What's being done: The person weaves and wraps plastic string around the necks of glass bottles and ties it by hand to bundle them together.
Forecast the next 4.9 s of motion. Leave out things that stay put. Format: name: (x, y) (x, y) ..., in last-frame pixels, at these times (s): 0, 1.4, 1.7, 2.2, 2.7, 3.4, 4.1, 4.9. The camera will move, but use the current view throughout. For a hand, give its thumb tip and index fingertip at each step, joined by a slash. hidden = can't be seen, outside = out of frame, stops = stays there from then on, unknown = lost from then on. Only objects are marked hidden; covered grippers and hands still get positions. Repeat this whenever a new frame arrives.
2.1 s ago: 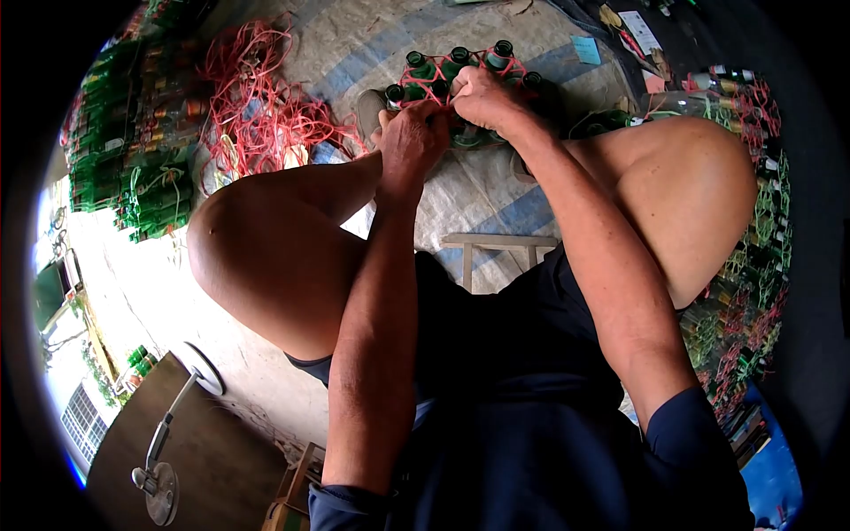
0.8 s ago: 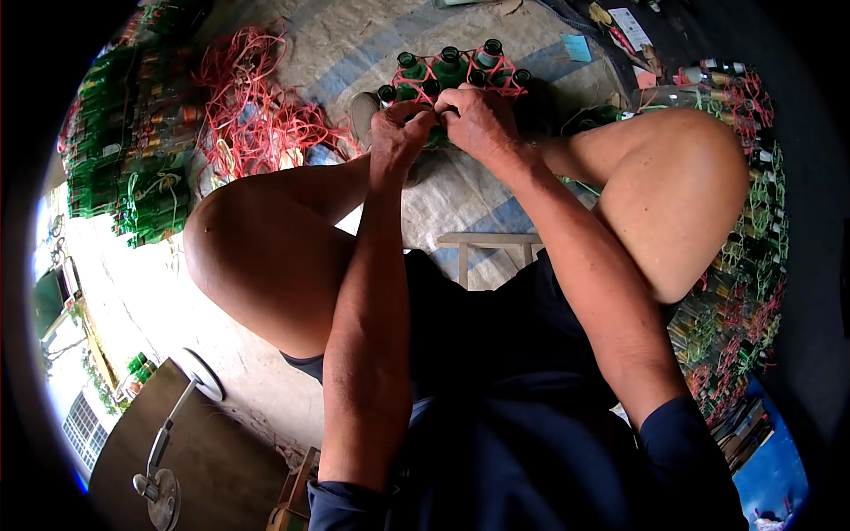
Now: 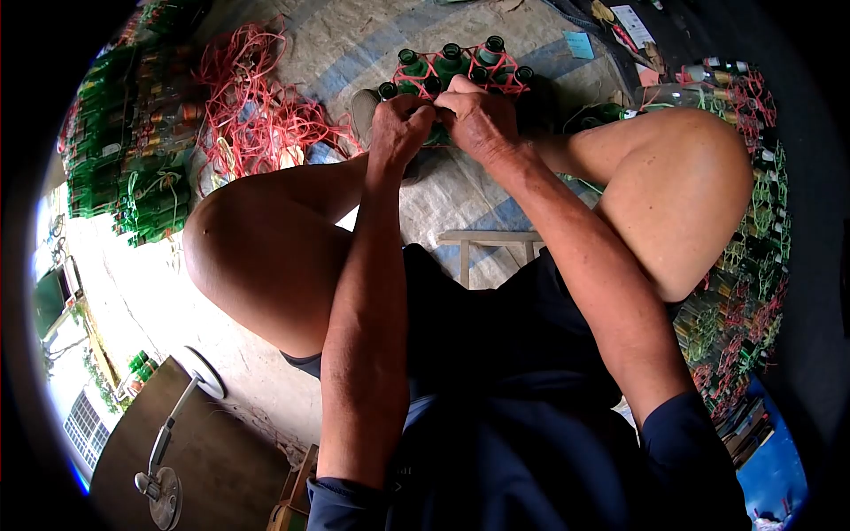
left hand: (427, 111)/(430, 109) (425, 108)/(431, 108) (425, 110)/(431, 110) (429, 107)/(433, 106) (429, 109)/(429, 102) (437, 106)/(437, 100) (441, 112)/(438, 112) (450, 130)/(448, 130)
right hand: (442, 108)/(442, 107) (439, 109)/(443, 104) (439, 108)/(442, 105) (450, 102)/(449, 101) (451, 103)/(449, 101) (453, 97)/(444, 96) stops

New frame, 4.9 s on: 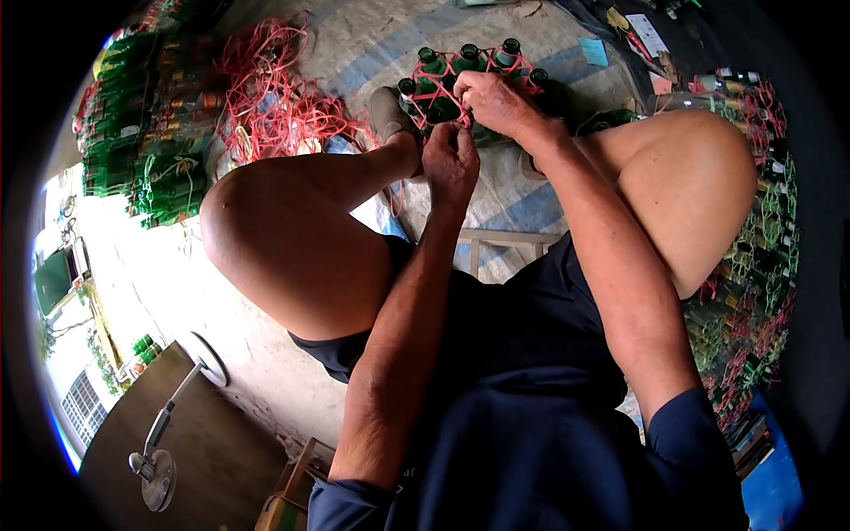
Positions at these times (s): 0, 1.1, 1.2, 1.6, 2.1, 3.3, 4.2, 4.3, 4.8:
left hand: (465, 126)/(463, 127) (479, 132)/(470, 138) (481, 132)/(472, 137) (474, 124)/(463, 129) (473, 122)/(460, 136) (468, 133)/(462, 137) stops
right hand: (471, 92)/(461, 94) (457, 105)/(462, 101) (458, 103)/(462, 101) (456, 110)/(462, 102) (455, 108)/(461, 100) (465, 89)/(465, 92) stops

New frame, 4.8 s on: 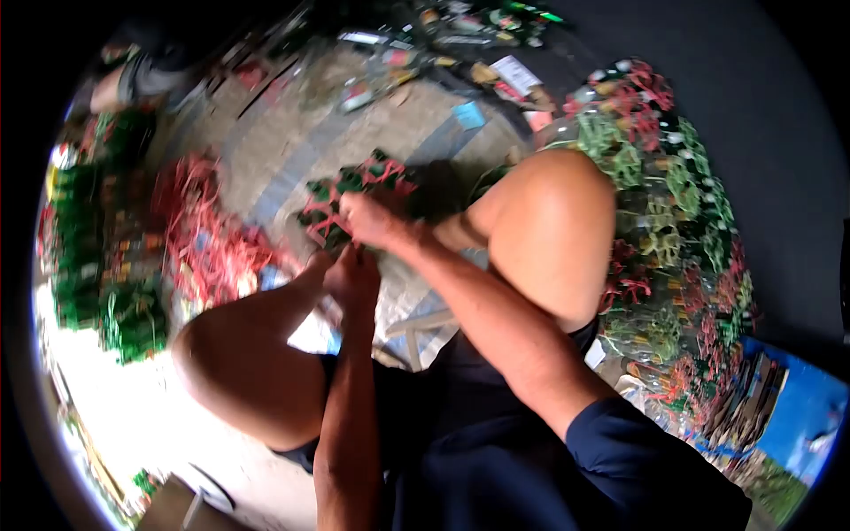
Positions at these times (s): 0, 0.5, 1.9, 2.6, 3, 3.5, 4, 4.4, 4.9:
red plastic string: (339, 212) (343, 216) (353, 219) (348, 232) (345, 228) stops
left hand: (364, 247)/(362, 250) (364, 249)/(359, 254) (169, 208)/(165, 230) (175, 198)/(169, 222) (174, 196)/(165, 225) (174, 197)/(166, 224) (174, 198)/(167, 221) stops
right hand: (351, 214)/(350, 212) (355, 204)/(350, 203) (369, 207)/(357, 201) (364, 217)/(362, 213) (376, 239)/(373, 236) (388, 241)/(385, 240) (392, 236)/(389, 234) (388, 205)/(387, 207) (380, 205)/(357, 188)

